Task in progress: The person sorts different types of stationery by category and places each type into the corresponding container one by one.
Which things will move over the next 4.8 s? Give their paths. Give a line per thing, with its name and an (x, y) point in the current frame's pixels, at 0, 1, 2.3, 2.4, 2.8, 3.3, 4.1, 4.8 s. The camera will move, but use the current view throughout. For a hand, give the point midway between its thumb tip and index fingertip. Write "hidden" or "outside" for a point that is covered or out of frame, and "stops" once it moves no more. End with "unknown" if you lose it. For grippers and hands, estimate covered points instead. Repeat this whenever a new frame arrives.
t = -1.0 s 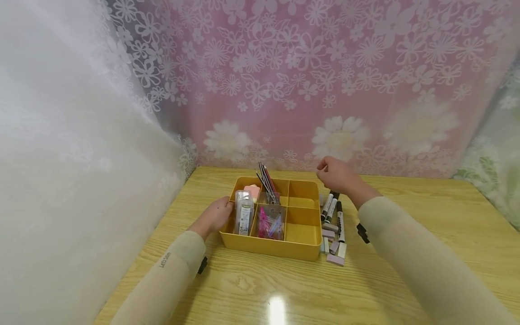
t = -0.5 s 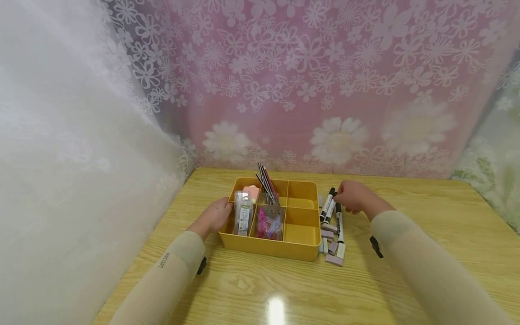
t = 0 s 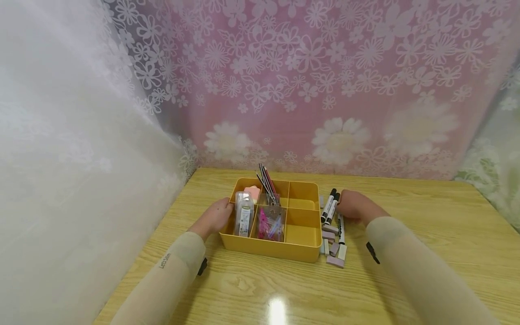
white marker with black cap: (341, 227) (338, 200) (293, 187) (291, 191) stops
white marker with black cap: (332, 209) (332, 209) (332, 209) (332, 209) (332, 209) (331, 211) (350, 223) (336, 198)
right hand: (346, 210) (341, 180) (301, 171) (304, 169) (328, 178) (338, 196) (353, 207) (337, 180)

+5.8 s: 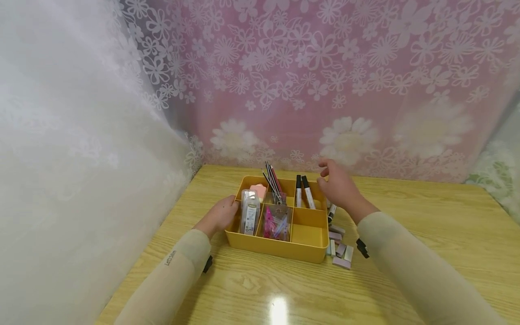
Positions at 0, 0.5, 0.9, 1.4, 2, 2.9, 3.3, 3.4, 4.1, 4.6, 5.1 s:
white marker with black cap: (331, 213) (331, 213) (334, 208) (360, 225) (357, 212) (324, 177) (314, 191) stops
right hand: (323, 171) (340, 186) (341, 195) (349, 205) (352, 196) (330, 161) (324, 174) (326, 176) (337, 200) (332, 204) (330, 208)

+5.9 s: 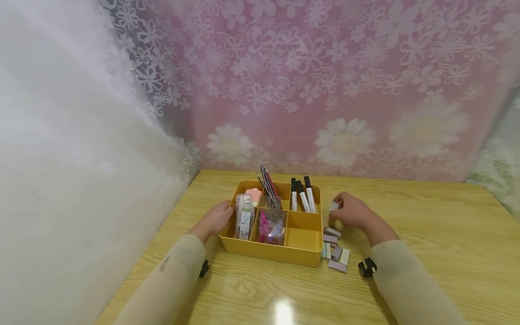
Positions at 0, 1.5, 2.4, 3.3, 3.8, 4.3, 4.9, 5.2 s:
pale gray eraser: (334, 207) (311, 249) stops
gray-white eraser: (333, 232) (333, 232) (331, 226) (310, 220) (311, 234) stops
right hand: (336, 209) (332, 212) (338, 224) (316, 222) (319, 219) (330, 222) (336, 237) (337, 240)

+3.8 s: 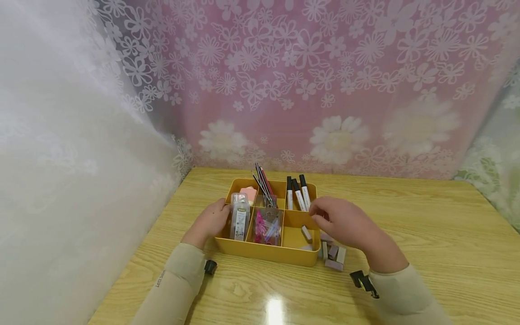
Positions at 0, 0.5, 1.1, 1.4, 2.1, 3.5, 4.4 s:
lilac eraser: (326, 237) (326, 237) (325, 237) (325, 237) (329, 223) (297, 247) (297, 247)
right hand: (317, 218) (327, 221) (333, 236) (333, 238) (337, 226) (323, 221) (323, 222)

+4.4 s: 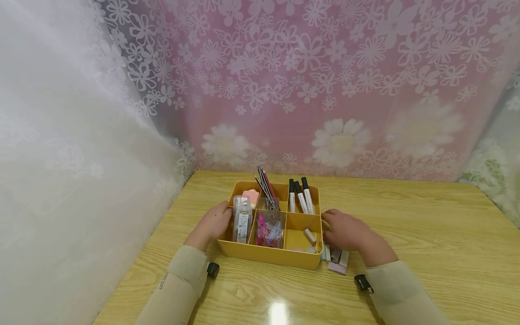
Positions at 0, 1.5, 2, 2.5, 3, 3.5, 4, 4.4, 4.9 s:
light pink eraser: hidden (326, 230) (327, 219) (312, 223) (311, 249) stops
right hand: (326, 225) (332, 232) (332, 222) (321, 224) (324, 221) (335, 228) (334, 239) stops

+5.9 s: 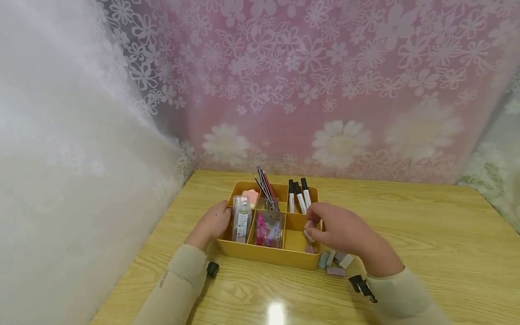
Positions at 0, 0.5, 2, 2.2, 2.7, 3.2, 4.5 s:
dusty rose eraser: (310, 226) (292, 244) stops
cream white eraser: (331, 258) (331, 258) (329, 256) (328, 251) (325, 227) (308, 221) (304, 248)
right hand: (313, 227) (310, 225) (336, 256) (337, 251) (333, 227) (315, 223) (331, 245)

